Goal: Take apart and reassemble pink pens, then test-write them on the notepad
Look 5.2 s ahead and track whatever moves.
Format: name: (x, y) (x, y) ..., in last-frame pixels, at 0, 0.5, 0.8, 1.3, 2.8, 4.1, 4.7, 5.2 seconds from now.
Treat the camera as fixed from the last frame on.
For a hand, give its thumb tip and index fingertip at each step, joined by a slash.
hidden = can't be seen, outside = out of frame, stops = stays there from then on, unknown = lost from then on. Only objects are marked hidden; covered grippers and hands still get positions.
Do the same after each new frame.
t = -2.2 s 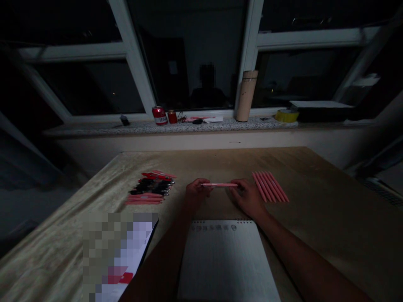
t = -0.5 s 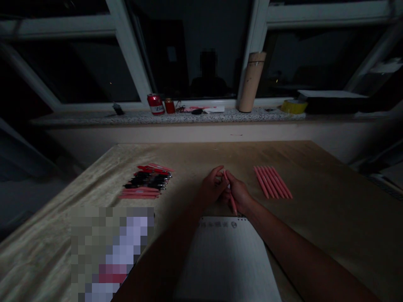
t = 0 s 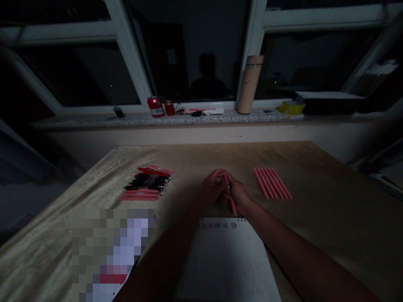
right hand: (226, 170)/(226, 184) (226, 170)/(226, 183) (226, 170)/(226, 184) (225, 171)/(226, 184) (225, 171)/(226, 184) (225, 171)/(224, 183) (225, 172)/(224, 181) (227, 172)/(226, 169)

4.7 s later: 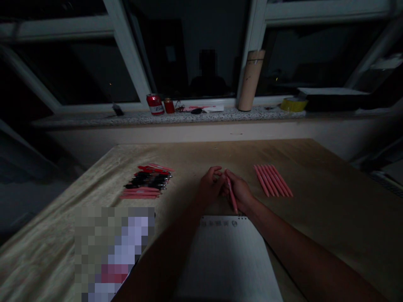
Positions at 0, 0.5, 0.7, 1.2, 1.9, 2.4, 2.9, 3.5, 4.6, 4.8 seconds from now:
left hand: (225, 176)/(222, 169) (224, 177)/(222, 172) (224, 179)/(223, 173) (224, 179)/(223, 174) (224, 179)/(223, 174) (224, 179)/(223, 174) (225, 179)/(224, 174) (229, 180)/(223, 185) stops
right hand: (225, 170)/(225, 179) (228, 170)/(226, 167) (227, 170)/(226, 169) (227, 170)/(227, 171) (227, 170)/(225, 168) (227, 170)/(225, 169) (227, 170)/(224, 171) (228, 171)/(225, 172) (233, 170)/(236, 180) (234, 171)/(236, 180)

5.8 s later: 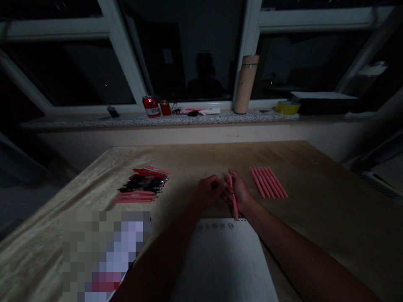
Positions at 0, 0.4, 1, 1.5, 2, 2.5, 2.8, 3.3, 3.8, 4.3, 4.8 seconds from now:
pink pen: (233, 196) (233, 196) (233, 196) (233, 198) (233, 198) (233, 197) (233, 198) (233, 198) (234, 197) (234, 197) (232, 185)
right hand: (229, 171)/(231, 183) (229, 171)/(231, 183) (229, 173)/(231, 183) (229, 175)/(232, 184) (229, 175)/(233, 184) (230, 171)/(233, 183) (229, 174)/(232, 183) (229, 175)/(233, 183) (230, 172)/(232, 183) (230, 170)/(232, 183) (245, 161)/(239, 169)

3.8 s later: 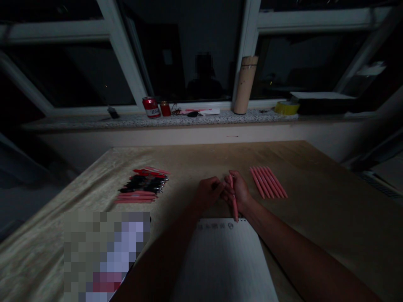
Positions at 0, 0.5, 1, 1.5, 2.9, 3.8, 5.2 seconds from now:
pink pen: (234, 197) (234, 197) (232, 185) (227, 177) (213, 180) stops
left hand: (226, 184)/(222, 191) (226, 184)/(222, 191) (227, 192)/(227, 193) (216, 186)/(217, 186) (207, 179)/(207, 183) (206, 176)/(205, 186) (206, 178)/(205, 183)
right hand: (230, 172)/(232, 183) (230, 170)/(232, 183) (244, 161)/(239, 169) (242, 164)/(240, 167) (219, 182)/(216, 181) stops

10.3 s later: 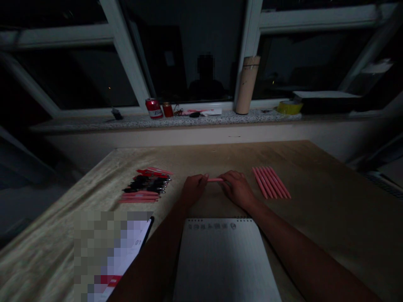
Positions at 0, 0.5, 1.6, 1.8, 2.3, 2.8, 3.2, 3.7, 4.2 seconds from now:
pink pen: (216, 180) (216, 180) (220, 176) (221, 174) (221, 173) (221, 175) stops
left hand: (208, 175)/(205, 186) (209, 178)/(206, 184) (202, 171)/(199, 182) (200, 170)/(198, 181) (199, 171)/(197, 180) (203, 178)/(202, 178) (206, 179)/(205, 175) (209, 179)/(208, 179) (200, 183)/(201, 182)
right hand: (222, 183)/(218, 180) (222, 182)/(219, 180) (227, 183)/(218, 176) stops

